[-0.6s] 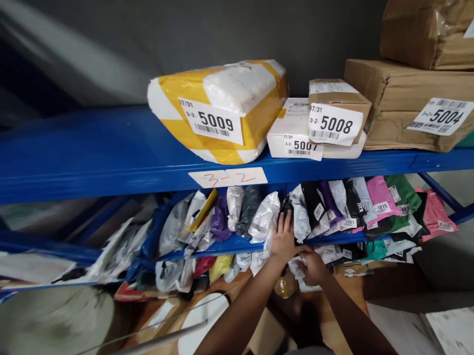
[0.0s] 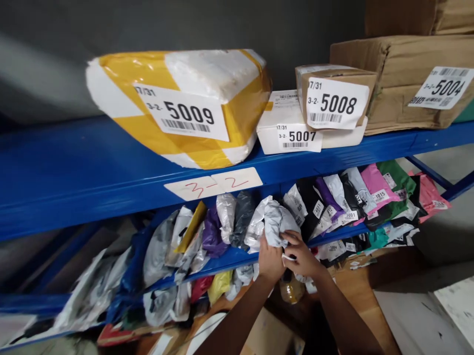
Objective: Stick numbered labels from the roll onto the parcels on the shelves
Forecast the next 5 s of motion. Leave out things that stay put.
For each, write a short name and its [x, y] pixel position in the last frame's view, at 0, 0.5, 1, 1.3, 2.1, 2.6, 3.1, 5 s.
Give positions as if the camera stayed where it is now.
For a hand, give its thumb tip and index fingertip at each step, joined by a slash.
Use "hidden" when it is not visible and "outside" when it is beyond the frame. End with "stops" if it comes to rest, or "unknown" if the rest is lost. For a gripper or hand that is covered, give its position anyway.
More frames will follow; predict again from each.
strip of numbered labels: [305, 280] [305, 268] [313, 239] [312, 242] [314, 240] [314, 244] [316, 244] [295, 275]
pale gray plastic parcel: [278, 223] [306, 214] [299, 209] [299, 210] [301, 212] [302, 208] [304, 209] hidden
label numbered 5010: hidden [305, 249] [297, 228] [295, 232] [296, 230] [296, 227] [302, 227] hidden
left hand: [284, 249]/[284, 232] [302, 244]/[302, 224] [301, 240]/[300, 231] [302, 241]/[301, 223] [295, 240]/[298, 224] [301, 226]/[306, 221] [306, 220]/[307, 221] unknown
right hand: [284, 257]/[288, 262] [306, 245]/[306, 240] [304, 221]/[313, 224] [304, 224]/[313, 225] [303, 222]/[318, 228] [305, 225]/[316, 228] [313, 226]/[324, 238] [280, 264]/[301, 232]

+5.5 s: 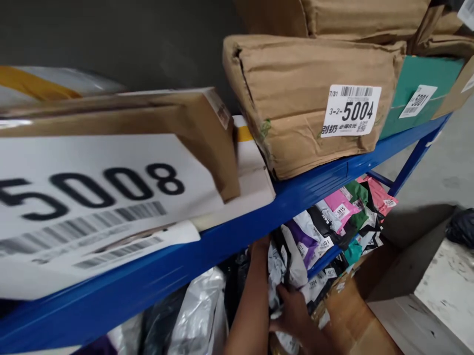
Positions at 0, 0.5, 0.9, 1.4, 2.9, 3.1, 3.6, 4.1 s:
strip of numbered labels: [285, 341] outside [286, 352] [281, 347] outside [259, 339] [265, 314] [270, 306]
pale gray plastic parcel: hidden [280, 274] [262, 263] [269, 252] [253, 266] stops
small black plastic parcel: [237, 281] [237, 281] [251, 296] [247, 277] [225, 293] [238, 283] [225, 288] [225, 288]
right hand: [266, 334]/[271, 288] [269, 334]/[277, 301] [272, 308]/[271, 289] [263, 280]/[265, 278] [241, 321]/[232, 326] [257, 295]/[249, 303] [248, 305]/[254, 303] [252, 291]/[257, 292]

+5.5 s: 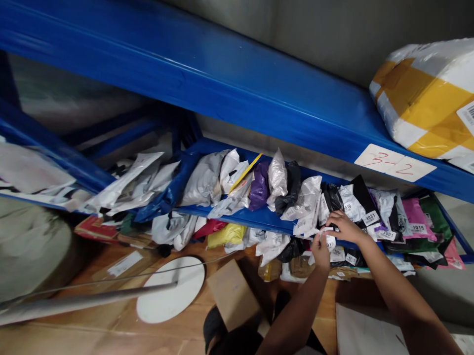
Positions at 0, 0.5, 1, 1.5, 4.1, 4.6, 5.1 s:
strip of numbered labels: [330, 244] [330, 243] [331, 240] [329, 258] [308, 255] [296, 240] [295, 236]
left hand: [326, 231]/[326, 231] [327, 227]/[326, 235] [329, 226]/[327, 234] [327, 243]/[324, 255] [311, 228]/[308, 237] [297, 222]/[298, 221] [299, 223]/[300, 223]
right hand: [325, 232]/[326, 230] [325, 227]/[326, 228] [327, 222]/[328, 228] [328, 220]/[326, 225] [312, 222]/[311, 224] [298, 215]/[294, 214] [306, 214]/[296, 204]

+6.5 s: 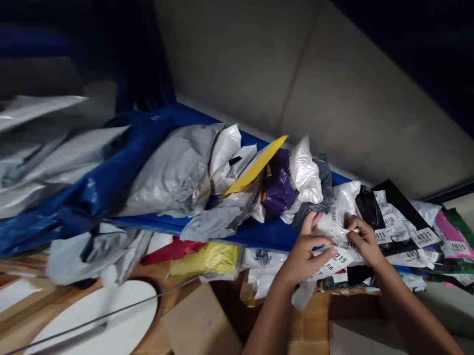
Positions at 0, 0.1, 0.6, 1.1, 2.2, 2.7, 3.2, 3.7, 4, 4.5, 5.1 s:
strip of numbered labels: [328, 267] [327, 267] [330, 262] [330, 252] [344, 260] [339, 265] [339, 262] [331, 258] [330, 256] [332, 252] [341, 281]
left hand: [335, 252]/[336, 252] [335, 253]/[336, 253] [331, 254]/[334, 253] [331, 235]/[332, 245] [335, 240]/[338, 258] [347, 240]/[322, 211] [342, 236]/[327, 213] [337, 234]/[316, 203] [336, 234]/[316, 204] [323, 230]/[330, 216] [338, 274]/[340, 287]
right hand: [347, 232]/[351, 236] [347, 232]/[351, 235] [347, 232]/[353, 236] [349, 231]/[349, 234] [347, 241]/[344, 242] [348, 239]/[348, 238] [352, 241]/[349, 241] [342, 238]/[338, 238] [343, 237]/[340, 237] [341, 239]/[340, 239] [355, 273]/[346, 271]

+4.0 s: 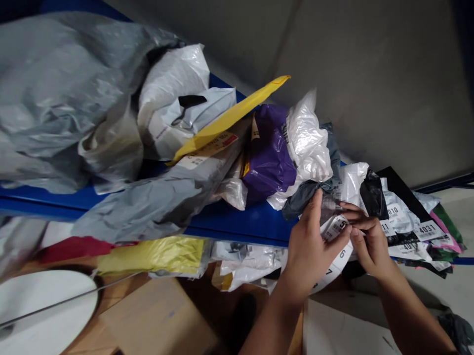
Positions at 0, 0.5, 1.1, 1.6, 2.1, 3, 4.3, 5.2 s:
strip of numbered labels: [338, 256] [337, 250] [351, 289] outside [339, 257] [331, 242] [328, 216] [331, 221]
glossy white plastic parcel: [351, 185] [351, 185] [351, 185] [358, 196] [355, 190] stops
label numbered 5017: hidden hidden hidden [372, 351] [342, 239] [335, 217] [319, 180] [314, 181]
left hand: [346, 228]/[322, 187] [326, 221]/[334, 204] [345, 279]/[345, 293] [381, 305]/[361, 306] [355, 211]/[333, 213] [330, 189]/[325, 200] [316, 173]/[317, 188] [327, 190]/[321, 197]
right hand: [353, 232]/[350, 232] [351, 235]/[349, 234] [369, 278]/[362, 278] [349, 211]/[347, 219] [355, 201]/[339, 202] [332, 187]/[329, 192] [322, 170]/[320, 175] [318, 171]/[319, 177]

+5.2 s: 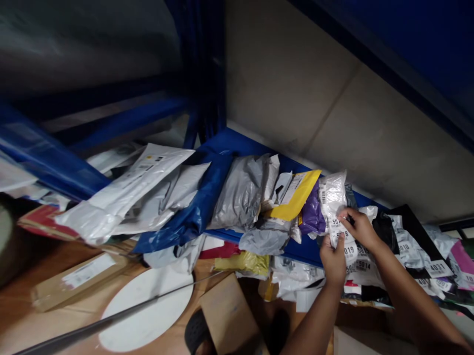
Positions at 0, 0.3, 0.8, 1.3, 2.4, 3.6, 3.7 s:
strip of numbered labels: [347, 250] [347, 251] [346, 250] [344, 257] [323, 251] [294, 266] [289, 270]
left hand: [343, 232]/[341, 233] [343, 231]/[341, 231] [343, 229]/[341, 230] [342, 233]/[340, 234] [309, 224]/[309, 230] [293, 253]/[291, 256] [287, 251]/[286, 256]
right hand: [338, 217]/[339, 220] [339, 217]/[340, 220] [343, 211]/[342, 219] [336, 218]/[338, 219] [311, 218]/[311, 217] [302, 231]/[288, 236] [299, 230]/[285, 233]

